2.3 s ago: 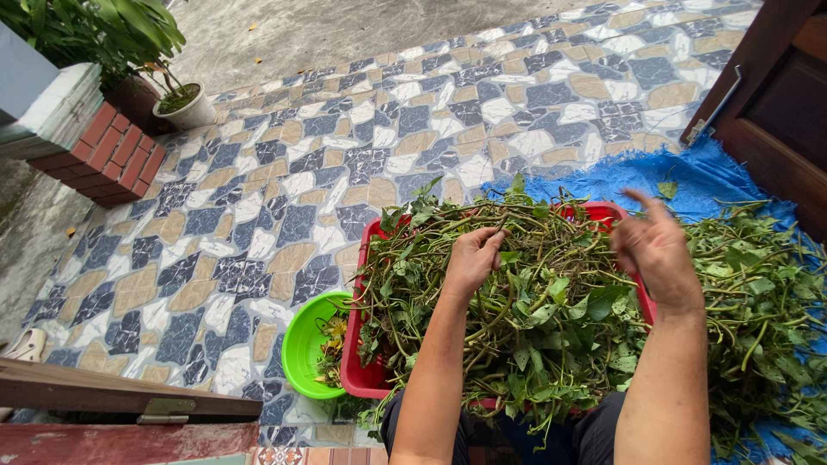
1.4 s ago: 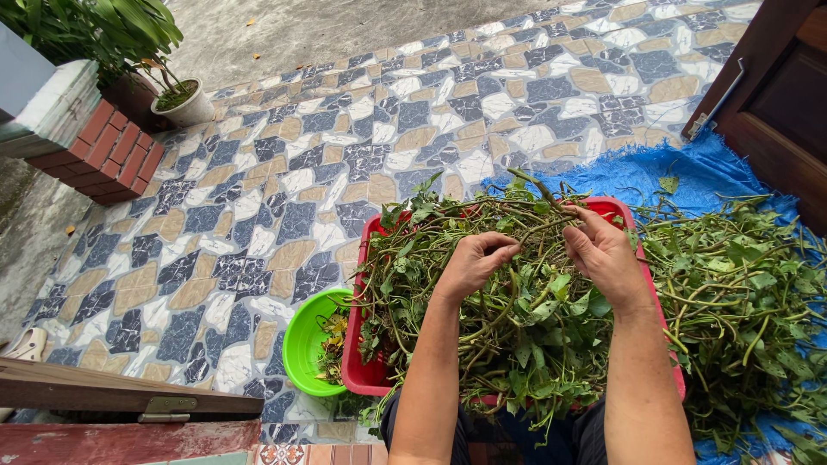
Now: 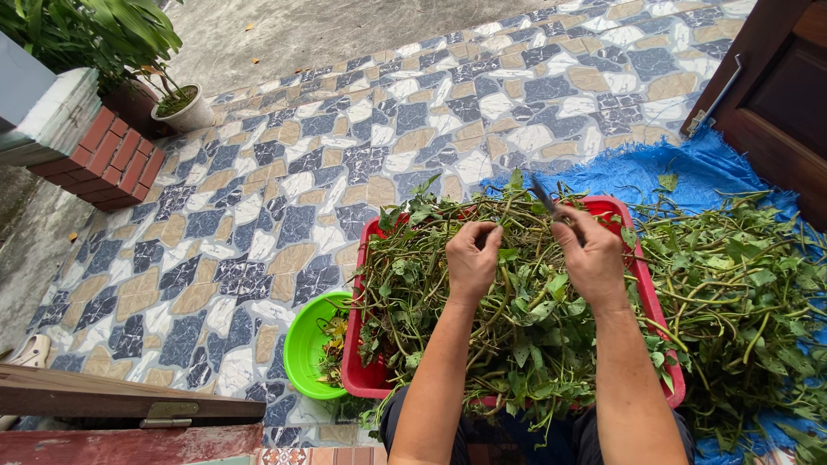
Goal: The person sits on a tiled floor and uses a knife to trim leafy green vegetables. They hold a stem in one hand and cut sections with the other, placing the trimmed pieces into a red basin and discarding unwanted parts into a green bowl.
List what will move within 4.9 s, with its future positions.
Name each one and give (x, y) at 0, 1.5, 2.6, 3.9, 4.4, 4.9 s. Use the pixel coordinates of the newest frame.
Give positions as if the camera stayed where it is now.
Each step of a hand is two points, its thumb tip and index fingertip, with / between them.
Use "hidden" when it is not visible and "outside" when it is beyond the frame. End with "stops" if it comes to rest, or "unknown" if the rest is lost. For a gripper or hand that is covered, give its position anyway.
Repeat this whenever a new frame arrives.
dark-handled knife: (548, 201) (506, 239) (532, 223) (549, 203) (539, 211) (533, 217)
thin brownish-green vine stem: (504, 229) (504, 247) (517, 235) (508, 234) stops
left hand: (499, 229)/(498, 230) (504, 240)/(512, 234) (509, 236)/(516, 242) (506, 237)/(503, 235) stops
right hand: (554, 225)/(557, 210) (522, 254)/(531, 225) (541, 246)/(552, 202) (548, 230)/(553, 200) (544, 236)/(543, 210) (539, 238)/(538, 220)

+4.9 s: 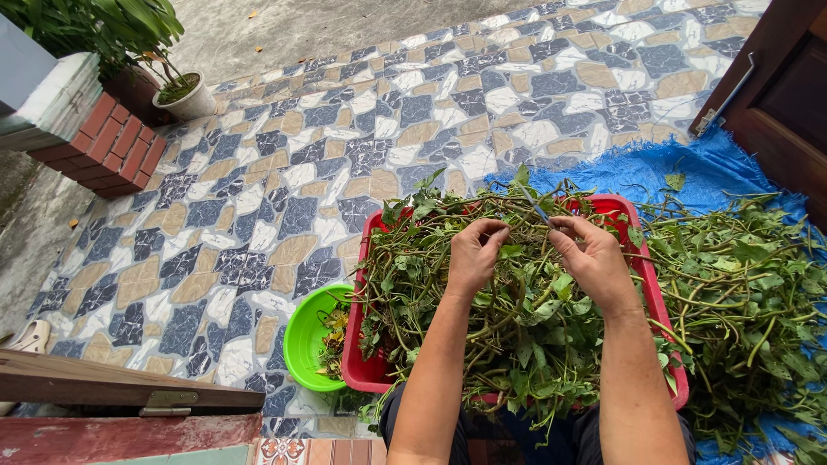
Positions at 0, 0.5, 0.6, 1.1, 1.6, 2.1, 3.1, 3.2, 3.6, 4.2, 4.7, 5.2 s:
dark-handled knife: (543, 214) (528, 219) (548, 201) (551, 198) (508, 238) (526, 229) (573, 204) (564, 210) (522, 222) (562, 204) (518, 238) (542, 220)
thin brownish-green vine stem: (517, 227) (515, 230) (516, 228) (515, 226) (501, 243) (514, 232) (513, 218) (500, 189) (550, 194) (544, 196) (567, 229) (555, 216)
left hand: (506, 232)/(508, 229) (507, 233)/(508, 227) (507, 231)/(508, 226) (503, 231)/(507, 227) (495, 226)/(500, 223) (501, 228)/(505, 226) (496, 224)/(505, 220) (490, 219)/(502, 220) (504, 230)/(514, 233) (500, 230)/(512, 234) (509, 245)/(519, 246) (509, 239)/(520, 236)
right hand: (549, 236)/(547, 218) (539, 237)/(544, 206) (549, 228)/(555, 198) (550, 225)/(555, 196) (513, 254)/(516, 207) (534, 247)/(540, 212) (574, 218)/(565, 198) (560, 227)/(561, 198) (523, 243)/(543, 191) (563, 228)/(571, 201) (527, 256)/(534, 225) (548, 241)/(553, 207)

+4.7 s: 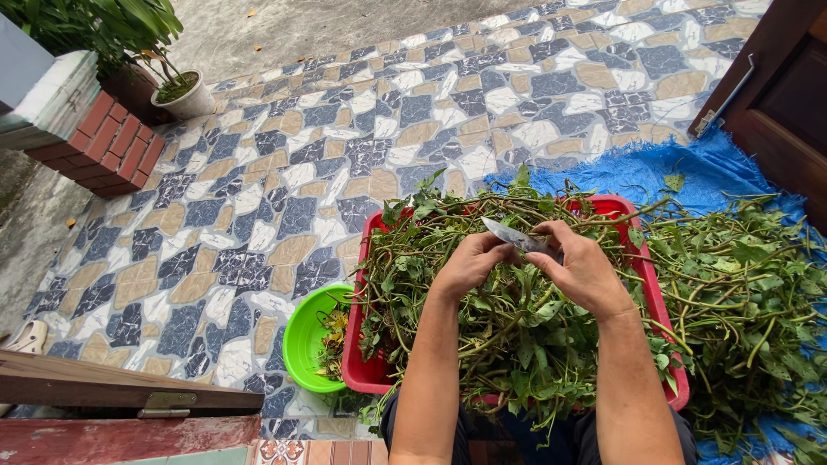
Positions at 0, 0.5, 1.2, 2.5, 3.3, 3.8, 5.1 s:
dark-handled knife: (519, 239) (543, 221) (508, 242) (571, 200) (522, 217) (581, 212) (594, 199)
thin brownish-green vine stem: (569, 230) (556, 217) (520, 246) (544, 238) (524, 237) (591, 212) (584, 208)
left hand: (511, 246)/(520, 247) (510, 240)/(521, 237) (502, 233)/(510, 236) (529, 249)/(537, 250) (513, 237)/(518, 233) (526, 230)/(536, 223) (509, 242)/(519, 242)
right hand: (528, 257)/(536, 226) (550, 242)/(554, 208) (520, 260)/(520, 212) (572, 211)/(587, 201) (534, 242)/(538, 215) (587, 219)/(574, 204) (597, 220)/(604, 203)

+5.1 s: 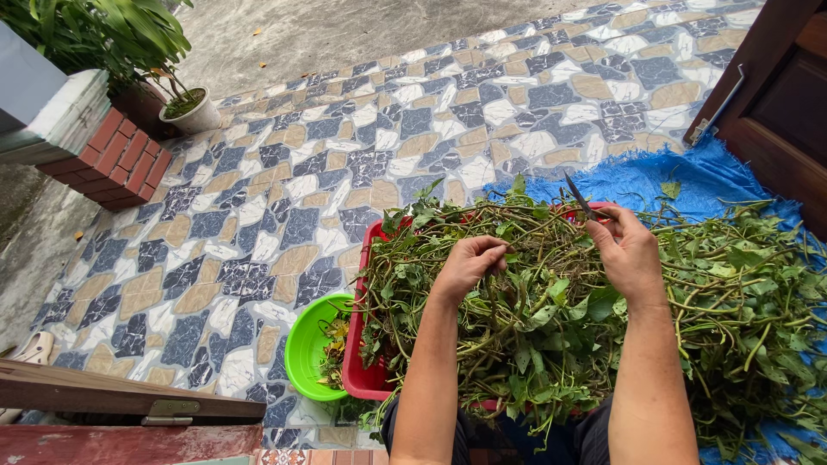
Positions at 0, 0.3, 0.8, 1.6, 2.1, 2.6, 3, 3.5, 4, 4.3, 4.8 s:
dark-handled knife: (584, 204) (710, 190) (592, 249) (507, 232) (561, 197) (507, 225) (514, 231) (560, 262) (511, 237) (538, 203) (554, 217)
thick curved green vine stem: hidden hidden hidden (508, 228) (522, 241) (512, 249) (515, 252) (530, 235) (511, 245) (526, 227) (559, 210)
left hand: (503, 247)/(513, 247) (503, 238)/(511, 239) (497, 237)/(496, 223) (511, 245)/(513, 230) (518, 254)/(522, 238) (511, 244)/(509, 236) (510, 244)/(519, 240) (518, 255)/(528, 251) (502, 242)/(512, 243) (511, 244)/(520, 243) (528, 271)/(512, 229)
right hand: (587, 224)/(595, 208) (701, 205)/(801, 197) (593, 213)/(577, 212) (517, 255)/(532, 203) (554, 227)/(566, 201) (519, 247)/(521, 213) (522, 248)/(523, 210) (551, 241)/(535, 222) (521, 258)/(531, 209) (537, 226)/(545, 200) (561, 229)/(552, 206)

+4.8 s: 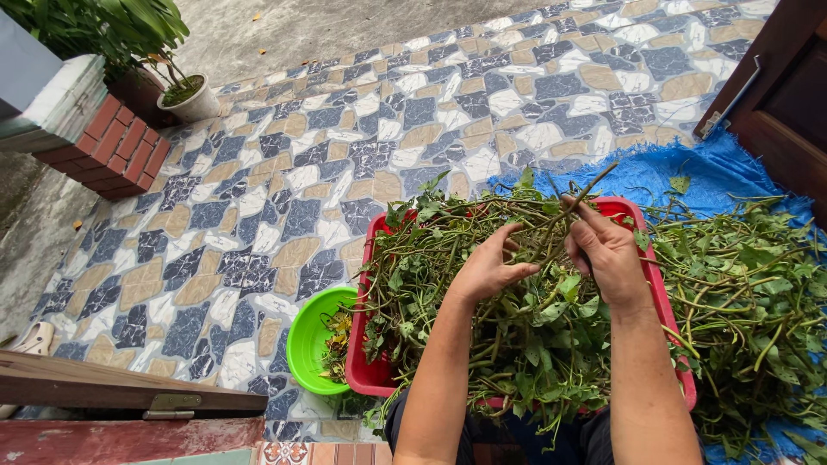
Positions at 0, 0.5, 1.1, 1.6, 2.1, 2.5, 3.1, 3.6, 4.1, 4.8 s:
dark-handled knife: (566, 213) (621, 205) (614, 210) (605, 191) (570, 195) (525, 240) (545, 223) (579, 195) (594, 258) (639, 206)
thick curved green vine stem: (571, 207) (601, 203) (603, 204) (542, 199) (553, 204) (561, 204) (538, 232) (591, 207) (552, 218) (602, 209)
left hand: (537, 269)/(521, 225) (546, 270)/(548, 250) (474, 234)/(455, 219) (541, 245)/(541, 244) (518, 241)/(516, 236) (522, 245)/(528, 239) (490, 240)/(494, 247) (534, 254)/(538, 253) (524, 245)/(532, 247) (525, 249)/(505, 200)
right hand: (573, 226)/(563, 201) (630, 214)/(615, 185) (629, 216)/(603, 199) (606, 213)/(634, 176) (573, 220)/(581, 195) (535, 262)/(534, 221) (557, 248)/(555, 227) (583, 212)/(601, 208) (579, 233)/(564, 207) (668, 205)/(612, 196)

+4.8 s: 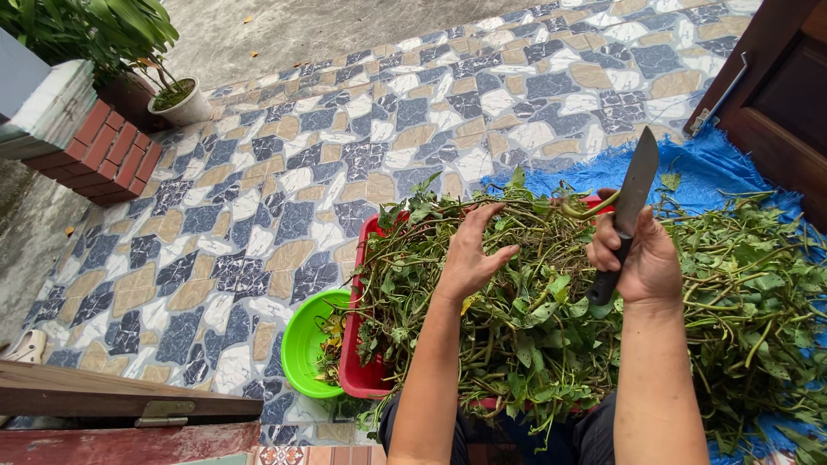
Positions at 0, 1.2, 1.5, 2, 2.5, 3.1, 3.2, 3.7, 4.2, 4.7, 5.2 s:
dark-handled knife: (628, 207) (528, 228) (567, 205) (548, 199) (545, 216) (508, 240) (509, 239) (661, 188) (502, 267) (539, 214) (514, 250)
thick curved green vine stem: (592, 209) (517, 249) (520, 200) (541, 225) (506, 212) (509, 206) (506, 209) (497, 226) (493, 208) (500, 200) (544, 238)
left hand: (517, 250)/(496, 202) (513, 249)/(518, 256) (492, 231)/(491, 224) (511, 235)/(512, 226) (492, 233)/(502, 232) (490, 230)/(508, 232) (492, 230)/(508, 231) (493, 230)/(504, 225) (491, 229)/(494, 227) (504, 235)/(507, 238) (496, 245)/(506, 246)
right hand: (655, 206)/(602, 196) (537, 253)/(539, 209) (569, 234)/(583, 195) (551, 229)/(563, 194) (554, 240)/(557, 218) (525, 260)/(523, 226) (527, 259)/(520, 230) (653, 211)/(728, 191) (515, 284)/(503, 233) (547, 238)/(551, 224) (530, 266)/(536, 240)

